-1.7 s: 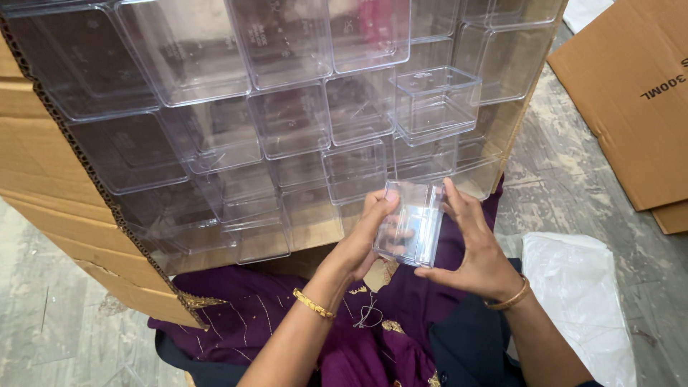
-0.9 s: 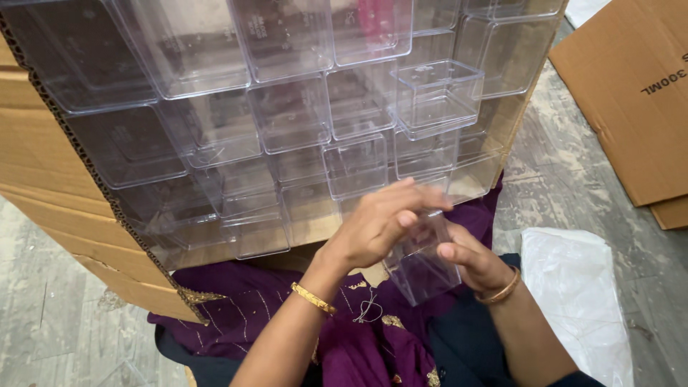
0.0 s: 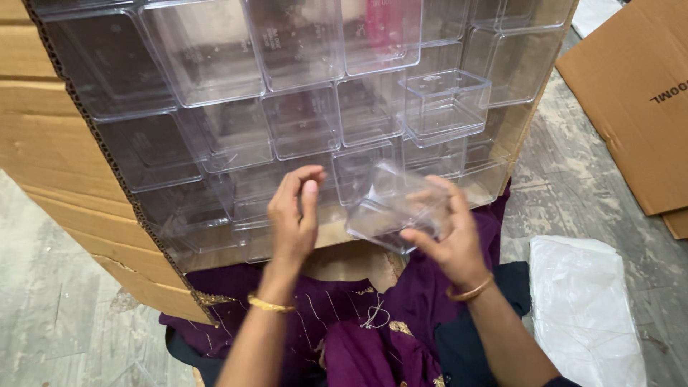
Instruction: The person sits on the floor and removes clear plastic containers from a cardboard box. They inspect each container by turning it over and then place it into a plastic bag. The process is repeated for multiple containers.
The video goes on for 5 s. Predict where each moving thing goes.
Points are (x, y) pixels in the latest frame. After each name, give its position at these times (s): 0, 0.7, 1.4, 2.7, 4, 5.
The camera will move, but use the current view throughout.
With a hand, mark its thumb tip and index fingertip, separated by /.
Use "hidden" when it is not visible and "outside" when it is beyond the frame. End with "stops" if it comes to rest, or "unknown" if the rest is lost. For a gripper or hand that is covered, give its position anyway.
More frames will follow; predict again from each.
clear plastic container: (394, 209) (353, 271) (325, 240) hidden hidden (323, 222)
clear plastic container: (261, 202) (280, 245) (297, 181) (330, 190) (367, 215) (377, 239)
clear plastic lid: hidden hidden hidden hidden (397, 210) (393, 236)
left hand: (317, 187)/(324, 173) (292, 226)/(302, 211) (257, 175)/(254, 152) (303, 187)/(290, 163) (344, 192)/(354, 184) (344, 190)/(358, 175)
right hand: (406, 236)/(430, 180) (366, 283)/(366, 227) (348, 239)/(349, 216) (396, 248)/(406, 245) (390, 253)/(405, 200) (399, 285)/(394, 191)

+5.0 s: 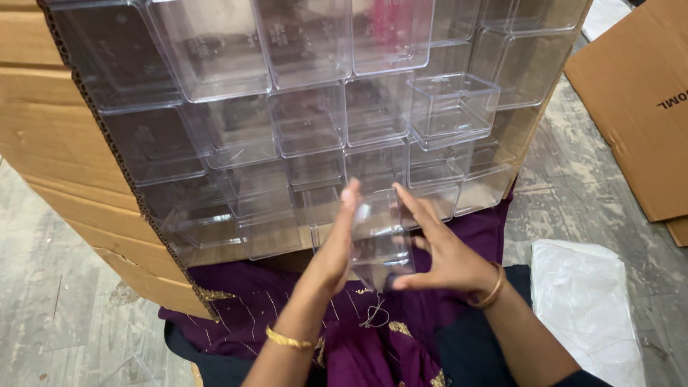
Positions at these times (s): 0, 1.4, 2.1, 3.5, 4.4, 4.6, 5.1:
clear plastic container: (326, 220) (320, 213) (326, 192) (327, 219) stops
clear plastic container: (380, 239) (400, 277) (435, 265) (317, 190) (321, 169) stops
clear plastic lid: (396, 236) (404, 289) (438, 275) (328, 201) hidden hidden hidden
left hand: (348, 189)/(362, 174) (351, 217)/(319, 189) (309, 211)/(315, 183) (263, 177)/(253, 159) (222, 160)/(227, 146) (239, 169)/(241, 162) (200, 171)/(213, 152)
right hand: (400, 285)/(398, 191) (410, 283)/(409, 236) (454, 269)/(454, 231) (338, 204)/(344, 160) (346, 182)/(347, 156) (350, 176)/(349, 156) (348, 200)/(353, 185)

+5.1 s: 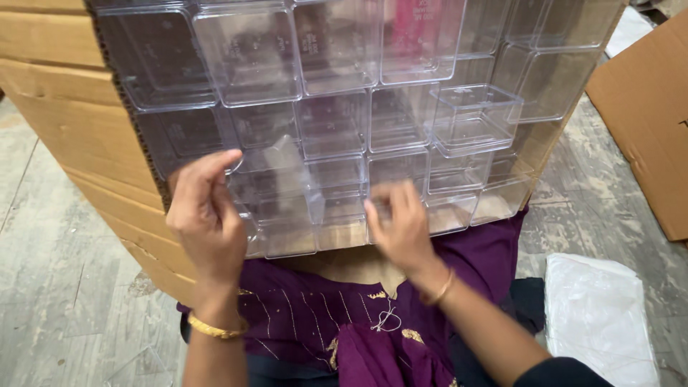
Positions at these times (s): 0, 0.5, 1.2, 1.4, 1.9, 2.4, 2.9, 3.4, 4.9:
clear plastic container: (275, 193) (357, 164) (268, 213) (373, 170) (413, 205) (382, 208) (386, 227) (392, 228) (368, 146)
clear plastic lid: hidden hidden (399, 279) (470, 252) (471, 191) (441, 204) (420, 229) (424, 228) (359, 178)
left hand: (220, 173)/(234, 155) (312, 139)/(311, 130) (310, 168)/(320, 166) (328, 169)/(333, 164) (358, 199)/(357, 182) (339, 178)/(368, 168) (359, 190)/(383, 184) (366, 193)/(393, 192) (298, 178)/(273, 134)
right hand: (363, 208)/(368, 193) (323, 275)/(334, 255) (392, 307)/(398, 245) (479, 282)/(471, 205) (438, 240)/(502, 139) (417, 258)/(468, 155) (417, 279)/(430, 180) (415, 283)/(430, 181) (383, 174)/(412, 103)

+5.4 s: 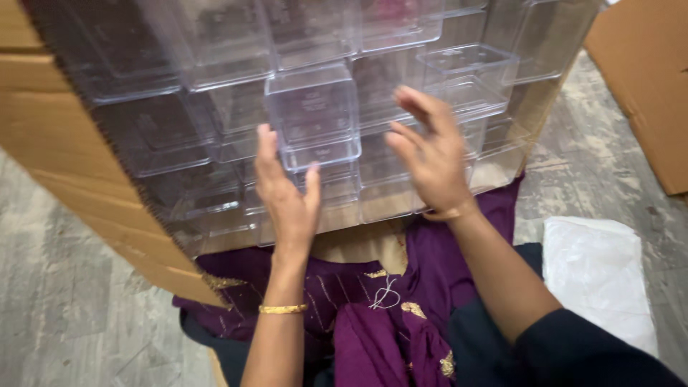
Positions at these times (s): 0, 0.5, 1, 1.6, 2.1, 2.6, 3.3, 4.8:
white pack of plastic bags: (598, 284) (598, 299) (478, 204) (407, 247) (389, 257) (386, 254) (385, 254) (380, 253)
left hand: (315, 166)/(261, 127) (331, 194)/(321, 165) (415, 249)/(427, 215) (362, 247)/(372, 218) (370, 266)/(372, 238) (372, 259)/(377, 230) (375, 263)/(380, 237) (325, 162)/(316, 129)
right hand: (392, 139)/(408, 97) (568, 269)/(575, 284) (492, 271)/(503, 262) (459, 243)/(451, 231) (396, 227)/(395, 208) (394, 222)/(396, 196) (394, 227)/(403, 199) (485, 81)/(504, 47)

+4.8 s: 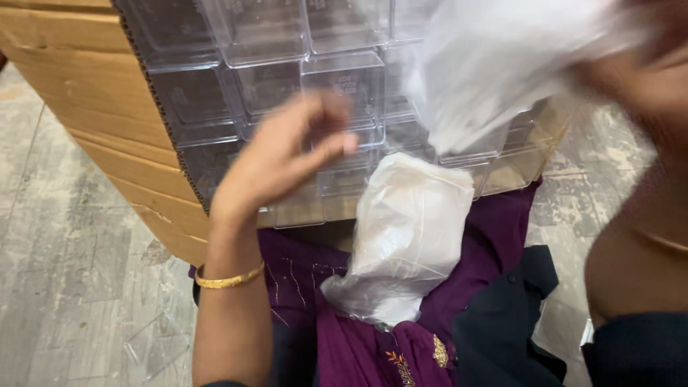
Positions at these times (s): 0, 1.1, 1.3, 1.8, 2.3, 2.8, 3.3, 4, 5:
bunch of thin plastic bags: (505, 65) (366, 142) (373, 154) (354, 142) (338, 133) (324, 124) (306, 113) (321, 147) (378, 153)
thin translucent plastic bag: hidden hidden hidden hidden outside outside (510, 65) (499, 175) (599, 216)
clear plastic container: hidden hidden hidden hidden outside (371, 11) (495, 51) (521, 169) hidden
left hand: (352, 147)/(343, 115) (357, 64)/(362, 64) (339, 89)/(345, 106) unknown
right hand: (522, 74)/(545, 41) (440, 42)/(423, 39) (444, 74)/(444, 106) unknown

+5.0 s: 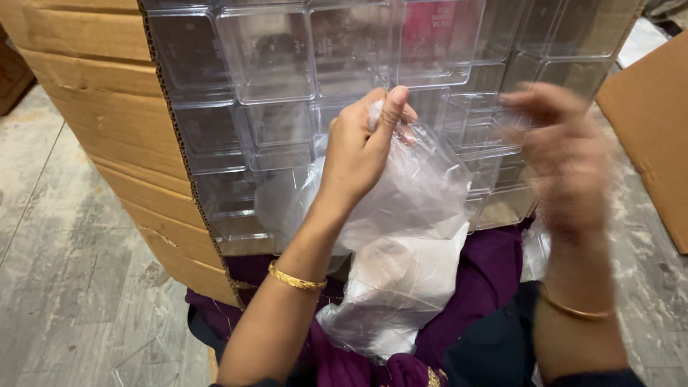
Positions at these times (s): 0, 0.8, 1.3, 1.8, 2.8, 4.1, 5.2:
clear plastic container: hidden (346, 130) (346, 130) (346, 130) (365, 128) (594, 260) (644, 277)
bunch of thin plastic bags: (376, 188) (394, 208) (369, 207) (375, 205) (326, 196) (360, 190) (372, 211)
thin translucent plastic bag: hidden hidden hidden hidden (376, 138) (598, 260) (647, 277)
left hand: (402, 94)/(409, 118) (405, 148)/(418, 162) (381, 165)/(378, 172) (344, 183)/(330, 184) (317, 94)/(326, 92) (359, 91)/(384, 106) (396, 132)/(400, 140)
right hand: (541, 142)/(535, 123) (467, 141)/(457, 146) (417, 152)/(403, 151) (465, 156)/(456, 169) (411, 84)/(406, 77) (635, 251)/(652, 268) (485, 156)/(503, 92)

